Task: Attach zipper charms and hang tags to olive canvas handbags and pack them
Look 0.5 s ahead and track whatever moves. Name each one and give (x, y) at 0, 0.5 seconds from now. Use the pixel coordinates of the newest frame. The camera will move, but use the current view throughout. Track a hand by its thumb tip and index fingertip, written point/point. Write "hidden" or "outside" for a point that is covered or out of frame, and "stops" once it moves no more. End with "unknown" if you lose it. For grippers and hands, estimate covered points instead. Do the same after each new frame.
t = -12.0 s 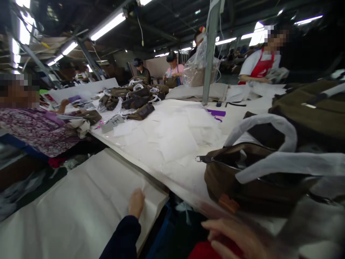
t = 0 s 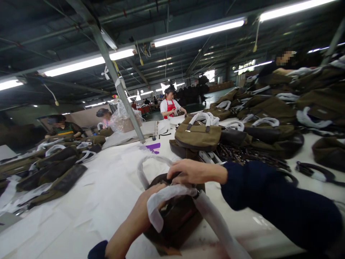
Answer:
right hand: (176, 186)/(171, 184) (197, 189)/(193, 193)

